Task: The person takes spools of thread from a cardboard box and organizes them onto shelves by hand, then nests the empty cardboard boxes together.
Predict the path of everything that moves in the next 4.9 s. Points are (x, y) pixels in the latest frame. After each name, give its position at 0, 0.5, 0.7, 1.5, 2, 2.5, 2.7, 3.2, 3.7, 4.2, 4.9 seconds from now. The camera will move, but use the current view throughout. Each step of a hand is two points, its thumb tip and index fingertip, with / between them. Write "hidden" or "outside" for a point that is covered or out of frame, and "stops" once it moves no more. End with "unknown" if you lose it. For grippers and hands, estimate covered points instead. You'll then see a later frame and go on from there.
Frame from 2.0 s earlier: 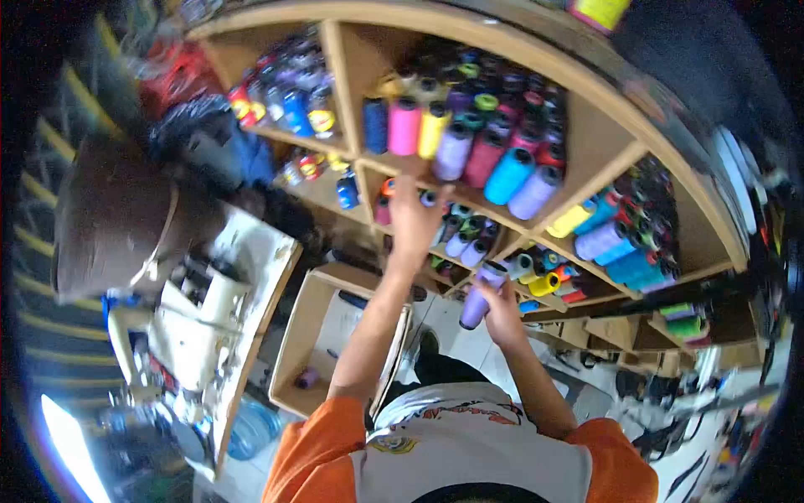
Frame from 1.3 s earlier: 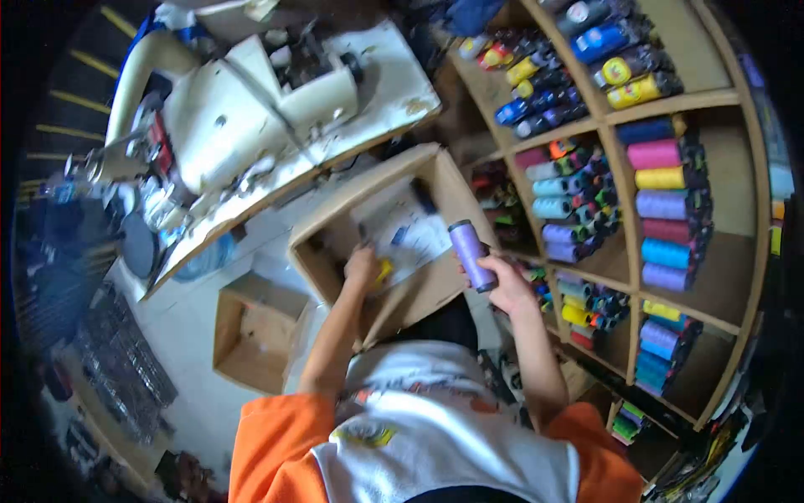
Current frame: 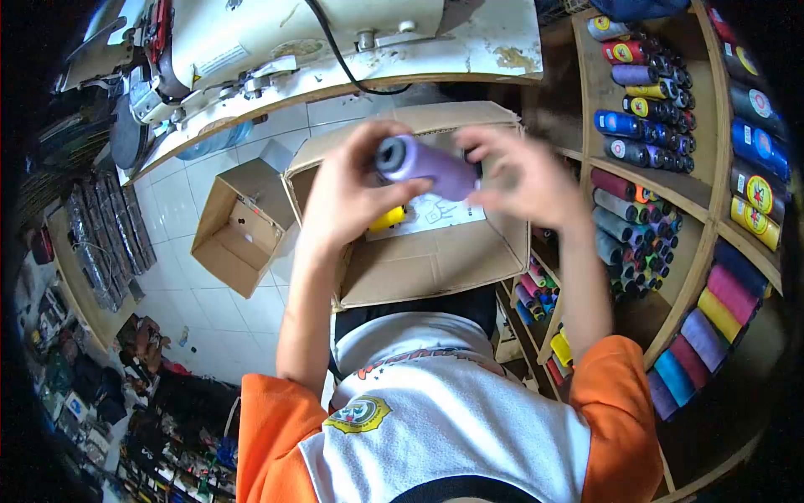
purple thread spool: (427, 167) (540, 199) (571, 199) (631, 91) (641, 77) hidden hidden hidden hidden hidden hidden
yellow thread spool: (387, 218) (387, 218) (387, 218) (436, 202) (476, 191) (628, 82) (621, 90) (614, 96) stops
dark brown thread spool: hidden (351, 207) (351, 207) (351, 207) (351, 207) (351, 207) (351, 207) (386, 207) (599, 121) (618, 73) (623, 74)
navy blue thread spool: (472, 160) (472, 160) (472, 160) (472, 160) (472, 160) (472, 160) (472, 160) (472, 160) (471, 155) (470, 149) (555, 124)
left hand: (426, 192)/(408, 137) (493, 246)/(501, 201) (513, 233)/(518, 182) (402, 216)/(396, 206) (483, 211)/(477, 146) (442, 204)/(436, 161) (374, 202)/(360, 191) (385, 190)/(379, 187) (495, 147)/(497, 137) (477, 154)/(462, 147) (518, 159)/(514, 93)
right hand: (471, 190)/(468, 134) (528, 228)/(533, 179) (566, 217)/(576, 166) (638, 86)/(652, 83) (496, 215)/(494, 160) (641, 89)/(653, 83) (626, 90)/(641, 85) (618, 95)/(637, 84) (609, 145)/(621, 131) (621, 72)/(630, 62) (585, 137)/(584, 112)

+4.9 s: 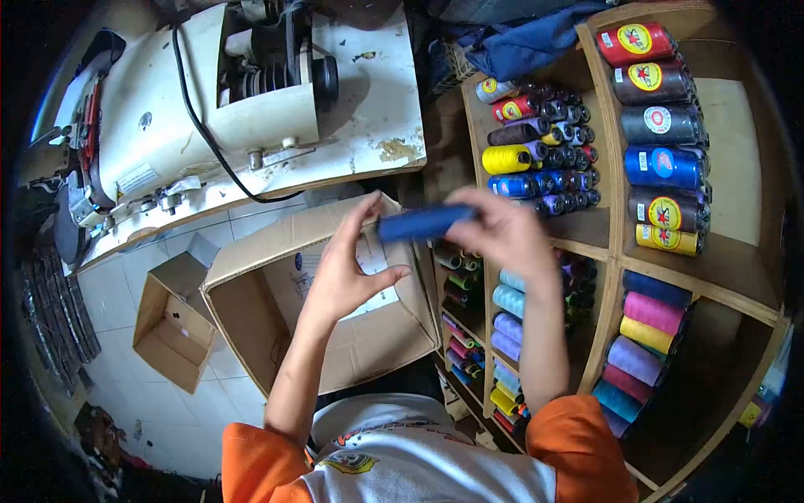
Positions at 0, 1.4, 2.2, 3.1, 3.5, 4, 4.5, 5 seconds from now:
navy blue thread spool: (425, 223) (454, 155) hidden hidden hidden hidden hidden hidden
cardboard box with paper sheet lining: (320, 292) (315, 303) (155, 365) (180, 321) (187, 315) (175, 302) (191, 332) (208, 356)
plain open cardboard box: (176, 321) (176, 321) hidden (130, 340) (181, 367) (168, 357) (212, 382) (241, 414)
cardboard box with red logo: hidden hidden hidden hidden (248, 436) (248, 436) (316, 453) (318, 450)
left hand: (393, 263)/(381, 203) (213, 375)/(199, 352) (139, 429)/(133, 420) (148, 373)/(145, 367) (163, 374)/(161, 373) (171, 374)/(172, 369) (182, 413)/(182, 406) (198, 448)/(198, 444)
right hand: (452, 231)/(452, 204) (392, 314)/(398, 295) (332, 420)/(339, 408) (283, 450)/(288, 443) (308, 456)/(311, 453) (302, 471)/(305, 471) (307, 459)/(305, 464) (313, 438)/(311, 437)

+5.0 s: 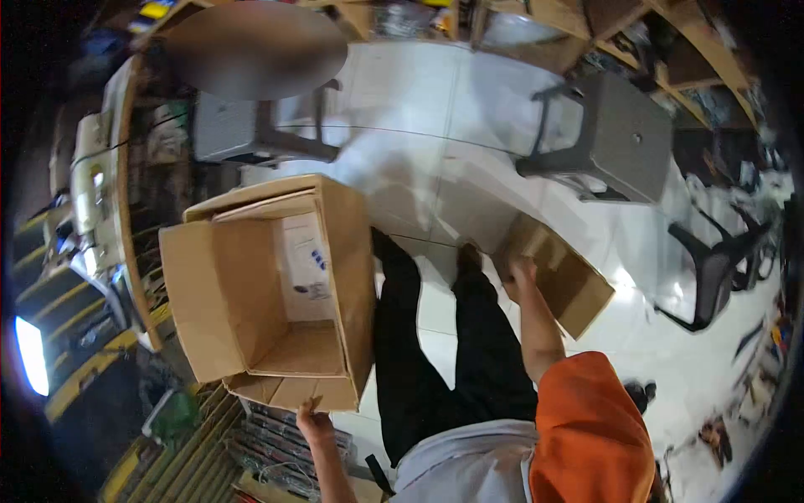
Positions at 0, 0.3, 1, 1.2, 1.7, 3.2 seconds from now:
cardboard box with paper sheet lining: (276, 287) (242, 250) (226, 82) (231, 73) (227, 82) (227, 82)
plain open cardboard box: (329, 302) (275, 271) (113, 196) (129, 173) (130, 157) (130, 157)
cardboard box with red logo: (553, 270) (550, 272) hidden hidden hidden (115, 91)
left hand: (309, 400)/(308, 394) (240, 422)/(242, 419) (107, 248)/(114, 241) (116, 208)/(120, 204) (66, 200)/(70, 202) (87, 187)/(96, 174)
right hand: (508, 253)/(511, 257) (542, 284)/(548, 281) unknown

